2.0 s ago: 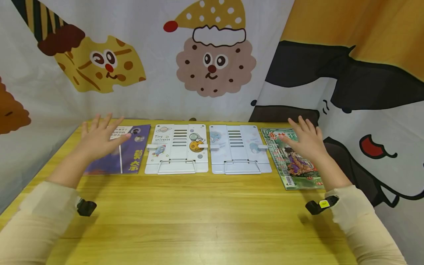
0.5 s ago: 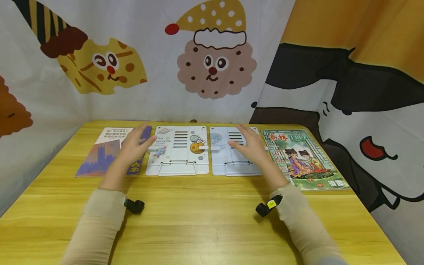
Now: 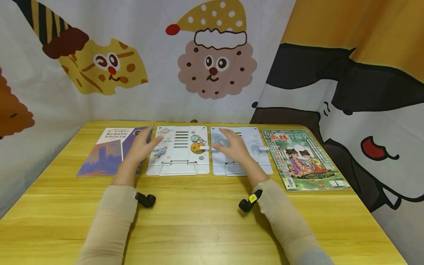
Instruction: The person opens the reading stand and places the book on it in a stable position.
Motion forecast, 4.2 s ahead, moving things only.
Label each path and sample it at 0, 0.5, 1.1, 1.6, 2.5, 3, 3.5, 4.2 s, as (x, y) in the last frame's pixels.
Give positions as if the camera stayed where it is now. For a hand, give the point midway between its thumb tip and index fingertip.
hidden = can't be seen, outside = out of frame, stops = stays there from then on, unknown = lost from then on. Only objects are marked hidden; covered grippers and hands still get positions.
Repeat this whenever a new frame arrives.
right hand: (217, 136) (208, 136) (203, 140) (202, 144) (203, 142) (203, 140) (204, 140) (202, 145)

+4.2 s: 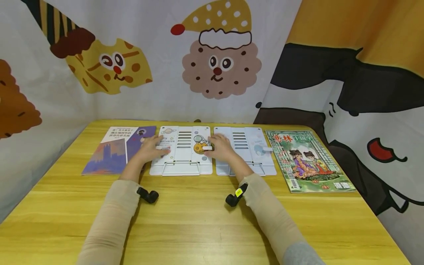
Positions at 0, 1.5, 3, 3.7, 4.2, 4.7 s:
left hand: (166, 142) (168, 166) (160, 135) (162, 137) (161, 136) (159, 129)
right hand: (206, 144) (197, 166) (210, 134) (206, 138) (206, 136) (207, 130)

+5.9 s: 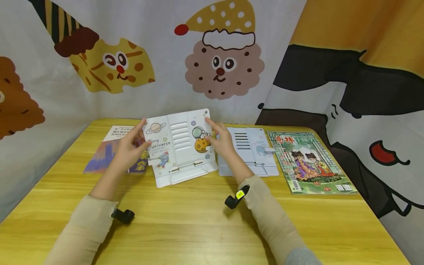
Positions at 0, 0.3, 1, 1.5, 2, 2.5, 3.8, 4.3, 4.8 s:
white space-themed reading stand: (182, 147) (182, 147) (192, 144) (197, 146) (203, 149) (206, 148) (206, 148) (203, 149) (196, 148)
left hand: (148, 130) (149, 132) (172, 139) (192, 144) (210, 144) (204, 141) (181, 163) stops
right hand: (206, 127) (206, 123) (202, 113) (201, 110) (203, 110) (203, 107) (205, 107) (201, 108) (184, 111)

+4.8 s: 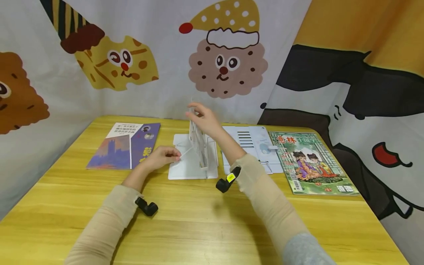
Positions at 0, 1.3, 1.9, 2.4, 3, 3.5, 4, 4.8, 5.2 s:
white space-themed reading stand: (198, 146) (193, 146) (194, 145) (190, 145) (184, 152) (184, 155) (186, 153) (189, 135) (190, 132)
left hand: (181, 158) (177, 155) (182, 146) (175, 144) (160, 147) (149, 140) (152, 128) (165, 110) (166, 107)
right hand: (187, 109) (190, 106) (179, 108) (182, 110) (189, 118) (196, 125) (205, 127) (210, 115) (211, 112)

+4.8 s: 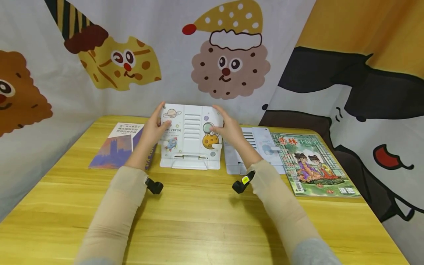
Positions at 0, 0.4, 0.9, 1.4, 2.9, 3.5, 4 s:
purple and white book: (125, 146) (125, 146) (125, 146) (125, 146) (121, 148) (118, 138) (138, 125)
left hand: (168, 111) (168, 108) (133, 117) (98, 133) (101, 152) (90, 143) (111, 128)
right hand: (212, 116) (213, 113) (204, 121) (162, 148) (145, 164) (145, 155) (166, 137)

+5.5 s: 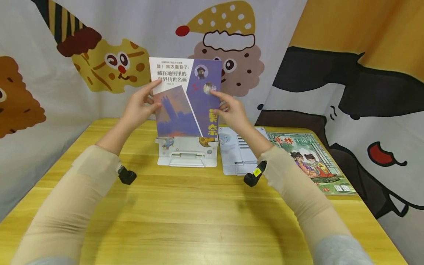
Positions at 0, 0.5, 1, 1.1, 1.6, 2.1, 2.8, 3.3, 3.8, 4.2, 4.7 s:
purple and white book: (187, 98) (188, 101) (190, 105) (190, 106) (193, 110) (194, 115) (188, 129) stops
left hand: (162, 91) (163, 93) (164, 95) (165, 96) (168, 97) (169, 102) (163, 116) (164, 118) (201, 133) (230, 150) (240, 165)
right hand: (213, 101) (212, 104) (213, 106) (214, 107) (217, 111) (217, 115) (212, 123) (221, 123) (249, 137) (264, 149) (270, 165)

